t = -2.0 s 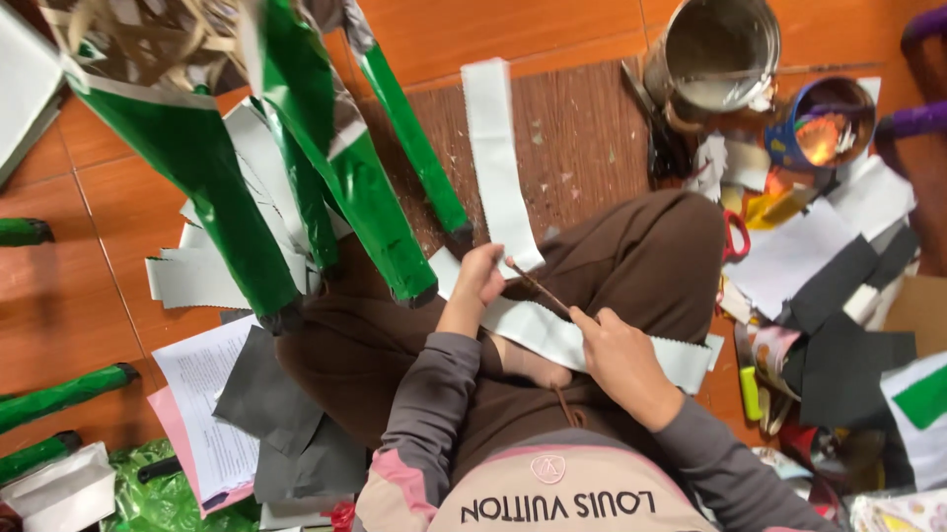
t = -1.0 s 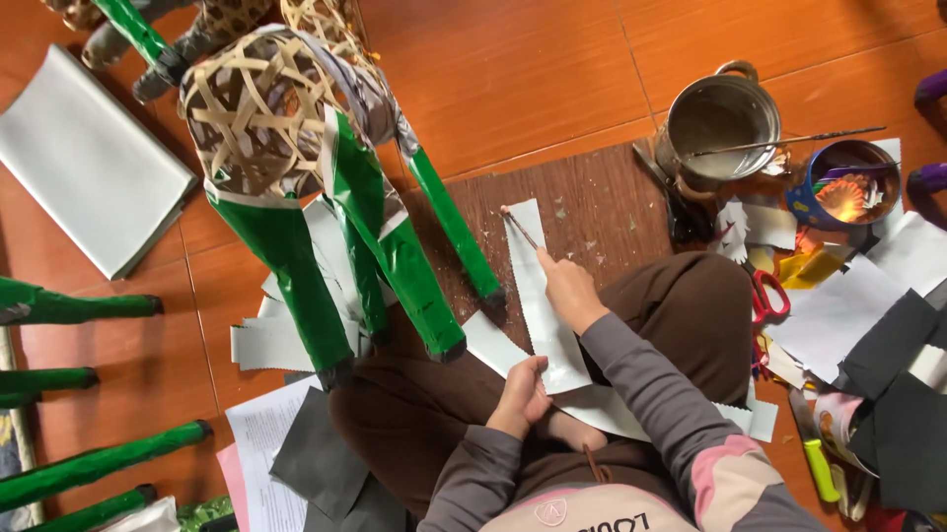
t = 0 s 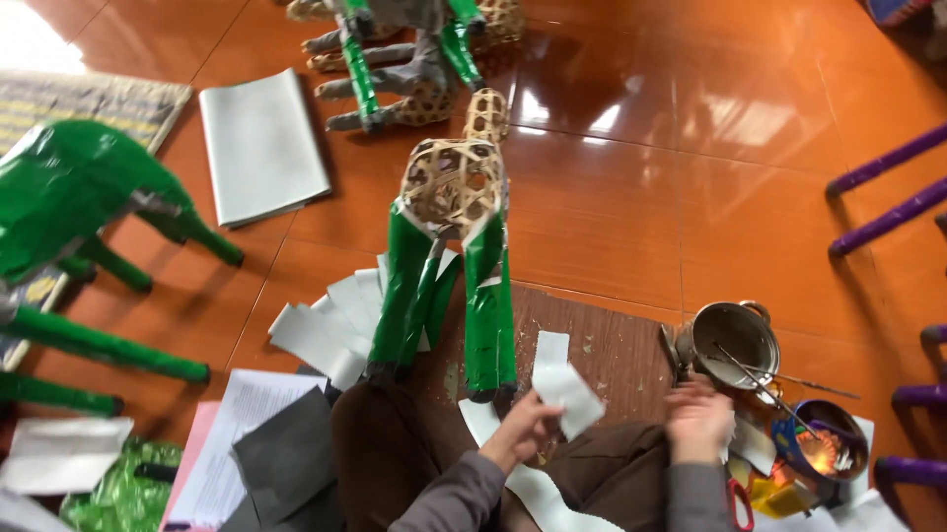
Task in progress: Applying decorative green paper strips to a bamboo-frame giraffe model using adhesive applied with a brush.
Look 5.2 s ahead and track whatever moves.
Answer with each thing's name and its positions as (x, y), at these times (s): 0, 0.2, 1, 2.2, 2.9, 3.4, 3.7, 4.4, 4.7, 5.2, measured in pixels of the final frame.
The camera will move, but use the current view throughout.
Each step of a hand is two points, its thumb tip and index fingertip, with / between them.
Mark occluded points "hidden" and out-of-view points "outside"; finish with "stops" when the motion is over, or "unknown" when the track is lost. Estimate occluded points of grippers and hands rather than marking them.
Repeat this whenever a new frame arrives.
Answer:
green paper strip with white back: (562, 384) (567, 358) (462, 266) (462, 279) (475, 269) (507, 263) (459, 258) (443, 273) (446, 272) (436, 256)
left hand: (561, 407)/(560, 384) (562, 369)/(557, 344) (456, 266)/(471, 261) (443, 279)/(459, 265) (460, 270)/(478, 261) (458, 256)/(473, 261) (452, 265)/(465, 260) (433, 272)/(450, 261) (432, 271)/(453, 263) (447, 260)/(463, 251)
right hand: (730, 388)/(697, 377) (586, 383)/(571, 381) (485, 275)/(495, 280) (467, 309)/(438, 279) (478, 302)/(489, 275) (539, 277)/(540, 267) (478, 278)/(489, 272) (481, 297)/(461, 265) (479, 299)/(484, 269) (468, 265)/(472, 259)

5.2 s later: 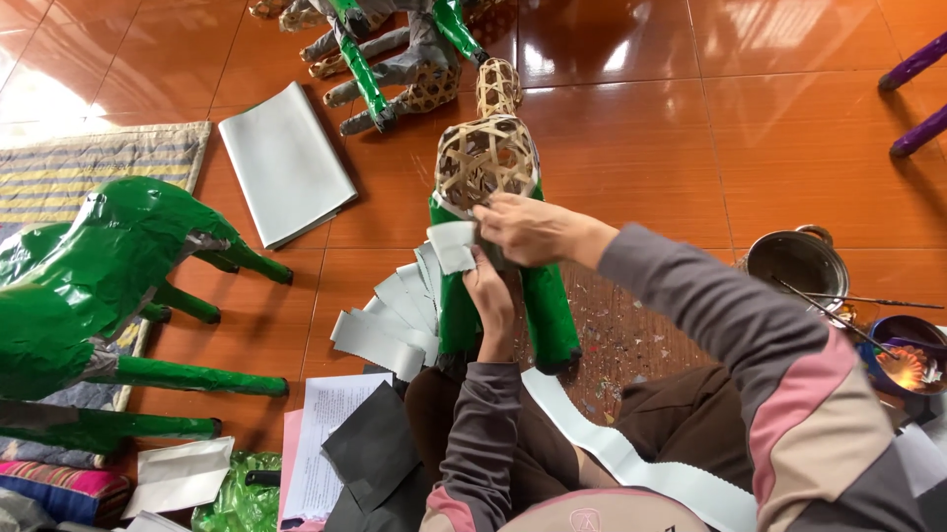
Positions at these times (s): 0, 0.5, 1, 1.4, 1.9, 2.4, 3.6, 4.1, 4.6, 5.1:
bamboo-frame giraffe model with green legs: (488, 211) (481, 208) (489, 215) (492, 213) (499, 213) (528, 205) (486, 197) (476, 195) stops
green paper strip with white back: (462, 244) (519, 217) (527, 229) (528, 233) (534, 237) (559, 233) (524, 218) (515, 202) stops
long green paper strip with white back: (614, 451) (614, 451) (614, 451) (614, 451) (614, 451) (614, 451) (614, 451) (591, 441) (578, 453) (570, 437)
left hand: (473, 246)/(489, 233) (546, 237)/(523, 189) (549, 259)/(490, 222) (554, 265)/(501, 222) (554, 267)/(500, 225) (500, 286)/(447, 239) (449, 315)/(434, 285) (399, 340)/(430, 336) (545, 421)/(560, 397) (529, 422)/(540, 405)
right hand: (496, 247)/(499, 240) (537, 230)/(538, 212) (549, 203)/(540, 213) (542, 201)/(537, 208) (569, 211)/(568, 198) (579, 191)/(570, 176) (564, 322)/(574, 285) (566, 398)/(573, 400) (557, 412)/(549, 403) (592, 406)/(579, 394)

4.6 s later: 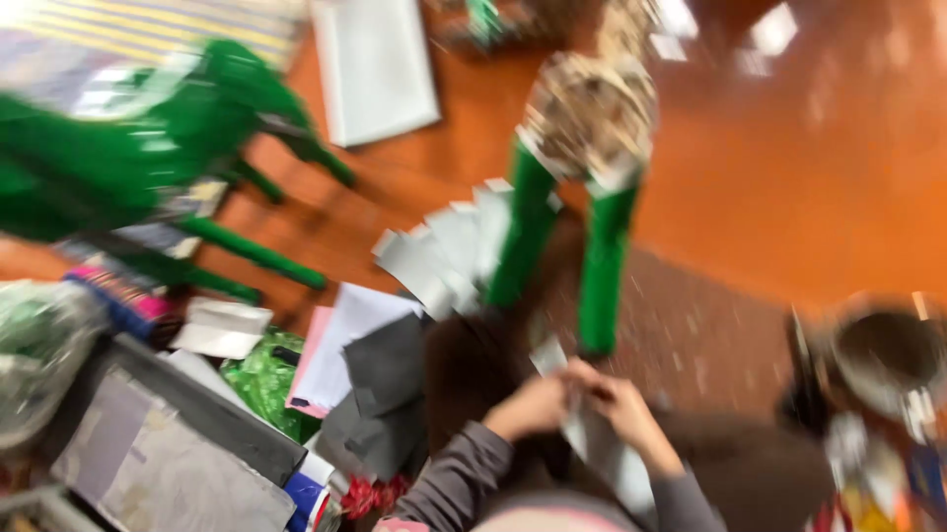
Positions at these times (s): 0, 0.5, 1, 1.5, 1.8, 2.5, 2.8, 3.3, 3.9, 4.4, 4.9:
long green paper strip with white back: (599, 443) (598, 424) (702, 399) (699, 414) (686, 414) (699, 434) (703, 418) (749, 438) (758, 462) (687, 414) (736, 456)
short green paper strip with white back: hidden hidden hidden hidden hidden hidden hidden (706, 344) (845, 303) stops
left hand: (575, 402)/(597, 385) (558, 398)/(574, 386) (586, 368)/(602, 361) (592, 369)/(608, 362) (646, 389)/(643, 384) (649, 370)/(646, 366) (628, 389)/(619, 391) (641, 316)/(631, 332) (629, 390)/(642, 364) (578, 342)/(586, 323) (690, 425)/(708, 410)
right hand: (587, 398)/(581, 387) (627, 404)/(616, 388) (700, 368)/(685, 346) (674, 391)/(669, 388) (655, 391)/(652, 385) (656, 370)/(652, 378) (666, 369)/(664, 378) (704, 388)/(701, 395) (643, 366)/(642, 358) (717, 441)/(713, 433) (693, 426)/(689, 419)

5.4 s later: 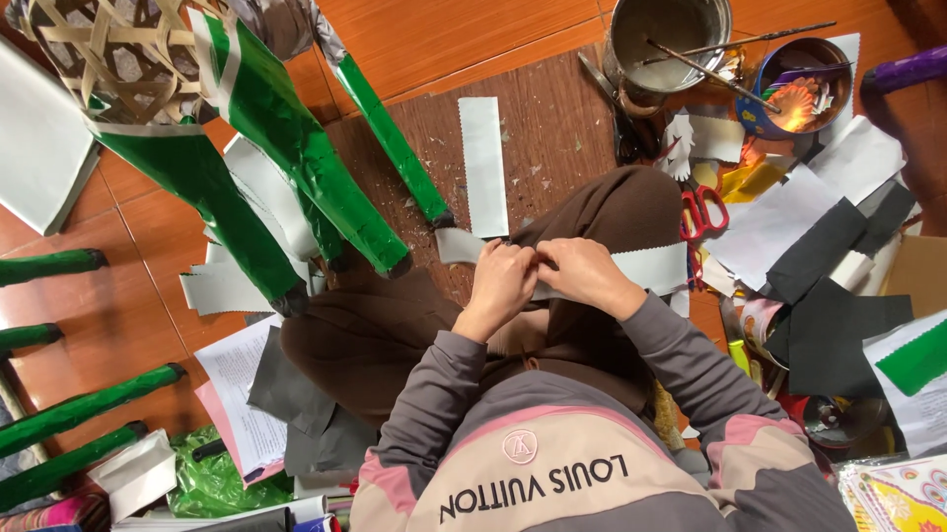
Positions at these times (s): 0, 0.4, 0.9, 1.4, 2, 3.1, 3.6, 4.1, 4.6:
thin wooden glue brush: (712, 75) (712, 75) (712, 75) (712, 75) (712, 75) (712, 75) (713, 77) (713, 78) (635, 83)
long green paper strip with white back: (577, 278) (563, 297) (625, 281) (575, 307) (509, 231) (506, 198) (496, 193) (498, 180) (498, 180)
short green paper strip with white back: hidden hidden (486, 296) (552, 286) (501, 214) (498, 190) (490, 189) (500, 196) (498, 183)
left hand: (532, 266)/(530, 266) (527, 283)/(524, 255) (477, 283)/(479, 287) (578, 272)/(568, 278) (485, 208)/(481, 224) (504, 231)/(486, 208) (495, 226)/(483, 209) (483, 242)/(483, 229) (492, 234)/(472, 216)
right hand: (540, 266)/(546, 264) (542, 264)/(545, 272) (557, 242)/(565, 240) (484, 354)/(489, 347) (530, 237)/(538, 204) (702, 276)/(712, 247) (686, 323)/(683, 299) (723, 77)/(726, 77) (650, 121)/(650, 113)

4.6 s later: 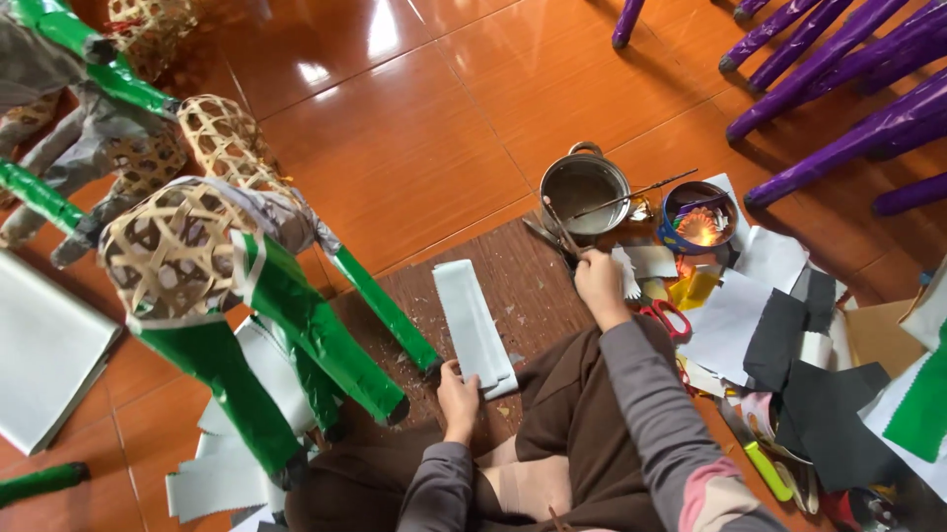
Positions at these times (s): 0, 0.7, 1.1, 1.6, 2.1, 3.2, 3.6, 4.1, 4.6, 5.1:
bamboo-frame giraffe model with green legs: (222, 296) (222, 296) (222, 296) (222, 296) (222, 296) (222, 296) (222, 296) (222, 296) (222, 296) (274, 363)
thin wooden glue brush: (565, 233) (476, 327) (456, 327) (501, 414) (459, 320) (599, 248) stops
short green paper strip with white back: (472, 328) (460, 347) (456, 342) (454, 326) (458, 348) (475, 425) outside (199, 450) (206, 429) (234, 420)
left hand: (475, 375)/(454, 362) (472, 383)/(472, 373) (472, 370)/(475, 369) (467, 360)/(472, 360) (473, 383)/(476, 380) (476, 406)/(488, 398) (434, 493)/(425, 488) (178, 439)/(174, 423) (173, 427)/(181, 413) (185, 399)/(201, 388)
right hand: (586, 259)/(584, 253) (506, 347)/(498, 328) (491, 360)/(472, 338) (535, 447)/(523, 428) (489, 354)/(471, 333) (507, 405)/(481, 395) (466, 459)/(454, 457) (307, 328)/(294, 327) (335, 316)/(323, 315) (343, 326)/(340, 328)

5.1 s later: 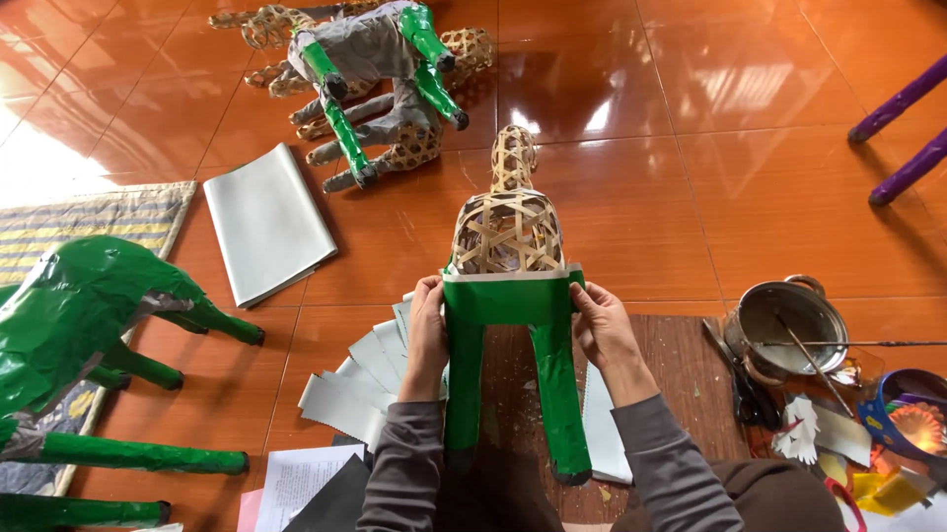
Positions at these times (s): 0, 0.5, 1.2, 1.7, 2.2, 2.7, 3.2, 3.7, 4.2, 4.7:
bamboo-frame giraffe model with green legs: (507, 288) (518, 283) (511, 265) (504, 236) stops
thin wooden glue brush: (814, 364) (814, 364) (814, 364) (814, 364) (760, 319) (726, 382) (638, 346) (633, 437) (634, 338) (614, 335)
long green paper strip with white back: (601, 426) (601, 426) (601, 426) (601, 426) (601, 426) (601, 426) (623, 364) (619, 346) (616, 360) (609, 368)
short green paper strip with white back: (509, 299) (524, 293) (513, 275) (498, 245) stops
left hand: (439, 279)/(447, 279) (447, 271)/(475, 271) (436, 295)/(464, 294) (546, 459)/(560, 471) (634, 470)/(630, 464) (621, 463)/(612, 418) (611, 449)/(616, 419) (593, 425)/(608, 390) (621, 454)/(607, 409) (620, 462)/(602, 416)
right hand: (577, 286)/(572, 286) (604, 303)/(598, 260) (590, 308)/(589, 277) (738, 330)/(748, 334) (769, 352)/(773, 335) (736, 357)/(722, 348) (667, 381)/(657, 356) (672, 477)/(655, 452) (657, 380)/(653, 358) (636, 372)/(630, 353)

